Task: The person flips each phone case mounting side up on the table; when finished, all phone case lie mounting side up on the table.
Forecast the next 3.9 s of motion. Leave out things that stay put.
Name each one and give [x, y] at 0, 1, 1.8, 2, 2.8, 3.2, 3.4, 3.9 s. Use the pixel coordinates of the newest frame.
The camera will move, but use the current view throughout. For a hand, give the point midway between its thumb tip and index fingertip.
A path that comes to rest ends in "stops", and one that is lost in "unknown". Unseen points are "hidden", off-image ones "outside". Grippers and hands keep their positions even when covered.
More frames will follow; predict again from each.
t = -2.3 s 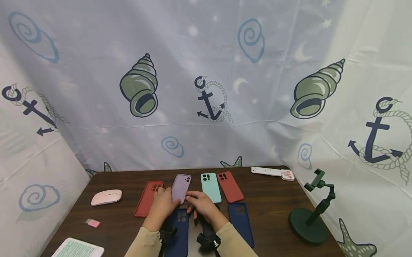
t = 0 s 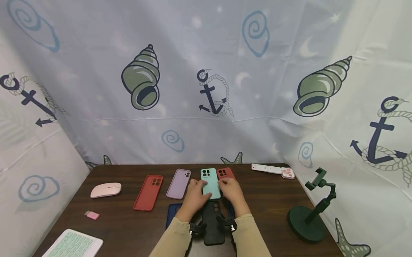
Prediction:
mint green phone case: [210, 183] [210, 182] [207, 177] [207, 177] [207, 176] [205, 179] stops
left hand: [204, 188] [203, 186] [204, 183] [204, 182] [200, 179] [196, 178] stops

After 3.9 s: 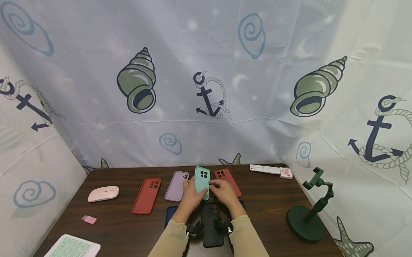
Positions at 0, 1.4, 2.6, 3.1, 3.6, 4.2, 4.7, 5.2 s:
left hand: [195, 182] [198, 185] [220, 190] [221, 191] [221, 191] [223, 190] [224, 186] [223, 184]
right hand: [204, 184] [206, 181] [231, 182] [230, 182] [230, 181] [229, 178] [225, 177] [226, 180]

